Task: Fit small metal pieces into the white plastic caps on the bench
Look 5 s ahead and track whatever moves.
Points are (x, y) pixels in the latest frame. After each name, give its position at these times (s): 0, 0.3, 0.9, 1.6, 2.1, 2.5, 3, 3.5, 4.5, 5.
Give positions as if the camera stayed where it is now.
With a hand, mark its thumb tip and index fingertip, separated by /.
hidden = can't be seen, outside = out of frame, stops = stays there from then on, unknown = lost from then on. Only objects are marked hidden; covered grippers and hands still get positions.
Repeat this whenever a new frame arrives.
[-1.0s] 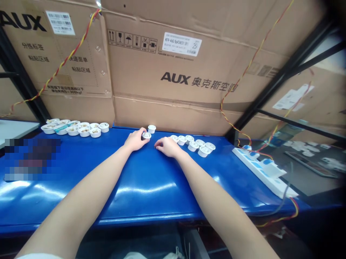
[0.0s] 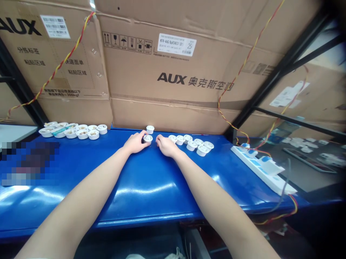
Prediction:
white plastic cap: (148, 138) (151, 140) (151, 140) (161, 137) (168, 139) stops
white plastic cap: (150, 129) (150, 129) (150, 129) (150, 129) (148, 130) (142, 132) (146, 135) (147, 136) (148, 137) hidden
left hand: (149, 143)/(148, 135) (151, 145)/(153, 136) (153, 145)/(154, 136) (145, 138)/(147, 130) (147, 135)/(147, 129) stops
right hand: (157, 139)/(156, 143) (156, 137)/(156, 140) (152, 138)/(154, 140) (157, 138)/(160, 135) (151, 145)/(148, 142) (148, 144)/(146, 144) (145, 148)/(145, 146) (147, 146)/(145, 145) (154, 141)/(153, 143) (155, 133)/(154, 135)

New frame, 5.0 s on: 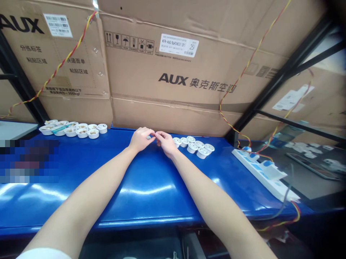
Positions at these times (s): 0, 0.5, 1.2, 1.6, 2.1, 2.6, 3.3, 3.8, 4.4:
white plastic cap: hidden hidden (149, 142) (150, 139) (152, 141) (151, 142) (147, 139) (143, 140) (142, 140)
left hand: (155, 136)/(154, 136) (156, 138)/(155, 135) (150, 147)/(155, 139) (152, 143)/(155, 132) (155, 145)/(158, 137) (156, 146)/(157, 138) (151, 144)/(153, 136) (146, 145)/(147, 137) (143, 145)/(145, 137)
right hand: (155, 134)/(154, 136) (157, 134)/(155, 137) (156, 136)/(155, 138) (153, 138)/(153, 139) (153, 139)/(153, 141) (153, 139)/(152, 140) (149, 146)/(146, 140) (147, 148)/(143, 142) (163, 138)/(168, 137)

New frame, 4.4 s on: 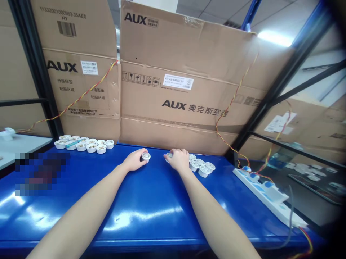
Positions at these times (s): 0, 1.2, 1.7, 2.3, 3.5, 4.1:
white plastic cap: (169, 155) (157, 157) (157, 157) (155, 163) (156, 147) (156, 147)
white plastic cap: (146, 156) (146, 155) (149, 158) (147, 161) (146, 146) (146, 146)
left hand: (147, 161)/(149, 153) (148, 161)/(149, 153) (145, 159)/(152, 156) (145, 159)/(149, 162) (146, 159)/(148, 155) (152, 166)/(158, 165)
right hand: (166, 155)/(170, 154) (155, 163)/(155, 154) (160, 160)/(154, 155) (157, 160)/(152, 161) (166, 155)/(168, 153) (169, 156)/(177, 154)

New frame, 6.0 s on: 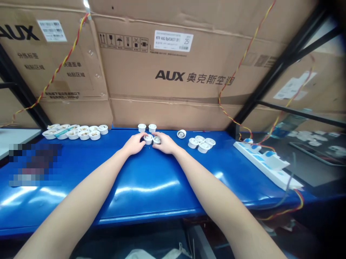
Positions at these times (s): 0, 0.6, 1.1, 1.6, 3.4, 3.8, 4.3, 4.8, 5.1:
white plastic cap: (148, 139) (142, 138) (141, 140) (135, 133) (137, 127) stops
white plastic cap: (157, 140) (155, 139) (152, 141) (161, 135) (161, 128) stops
white plastic cap: (182, 134) (182, 134) (182, 134) (182, 134) (177, 135) (161, 135) (163, 135) (149, 137) (140, 137)
white plastic cap: (193, 143) (193, 143) (193, 143) (193, 143) hidden hidden hidden (163, 139) (162, 137)
left hand: (143, 142)/(149, 136) (144, 141)/(144, 131) (142, 139)/(147, 141) (135, 136)/(131, 132) (141, 140)/(141, 141) (141, 141)/(141, 141) (141, 141)/(141, 141) (140, 140)/(148, 135) (137, 137)/(141, 134)
right hand: (153, 146)/(151, 134) (154, 146)/(154, 137) (155, 140)/(149, 138) (159, 139)/(165, 135) (175, 138)/(175, 132) (158, 136)/(163, 131) (161, 139)/(168, 134) (156, 141)/(162, 131) (158, 144)/(162, 133)

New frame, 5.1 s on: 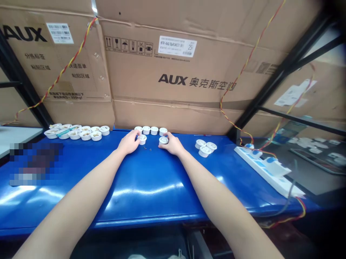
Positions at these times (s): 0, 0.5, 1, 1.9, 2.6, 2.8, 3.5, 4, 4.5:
white plastic cap: (142, 140) (142, 137) (145, 142) (138, 136) stops
white plastic cap: (163, 140) (159, 140) (154, 143) (167, 137) stops
white plastic cap: (201, 144) (201, 144) (201, 144) (201, 144) hidden hidden (180, 140) (176, 142) (155, 144)
white plastic cap: (211, 147) (211, 147) (211, 147) (211, 147) (211, 147) hidden hidden hidden (163, 144)
white plastic cap: (205, 152) (205, 152) (205, 152) (205, 152) (203, 153) (203, 153) (188, 152) stops
left hand: (139, 139)/(142, 136) (142, 141)/(144, 132) (143, 141)/(149, 142) (137, 139)/(134, 142) (157, 148)/(156, 143) (157, 153)/(159, 147) (158, 157)/(163, 153) (147, 145)/(154, 143) (150, 146)/(156, 141)
right hand: (159, 146)/(163, 136) (160, 144)/(157, 135) (157, 142)/(151, 141) (165, 140)/(168, 144) (184, 135)/(193, 132) (192, 139)/(201, 138) (173, 140)/(181, 137) (173, 145)/(177, 141) (161, 149)/(159, 141)

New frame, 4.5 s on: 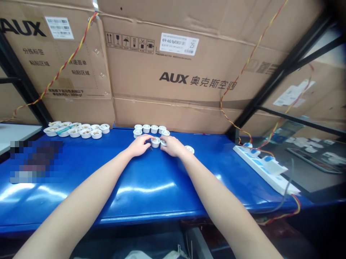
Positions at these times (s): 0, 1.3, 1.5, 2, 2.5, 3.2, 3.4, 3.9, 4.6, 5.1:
white plastic cap: (155, 142) (147, 140) (145, 137) (146, 133) stops
white plastic cap: (163, 142) (156, 141) (157, 138) (159, 135) (155, 134) stops
white plastic cap: (189, 150) (189, 150) (189, 150) (189, 150) (189, 150) (189, 150) (187, 153) (161, 142) (157, 145) (177, 128)
left hand: (150, 144)/(156, 140) (146, 142)/(149, 138) (146, 141)/(145, 135) (146, 142)/(146, 138) (146, 144)/(148, 143) (146, 144)/(147, 144) (145, 144)/(147, 144) (146, 140)/(149, 142) (147, 142)/(149, 143) (149, 145)/(154, 145)
right hand: (161, 148)/(159, 140) (158, 144)/(156, 138) (157, 143)/(162, 142) (154, 146)/(154, 139) (159, 146)/(158, 143) (169, 141)/(174, 137) (178, 153)/(181, 144) (158, 147)/(158, 138) (162, 145)/(152, 142) (172, 130)/(177, 127)

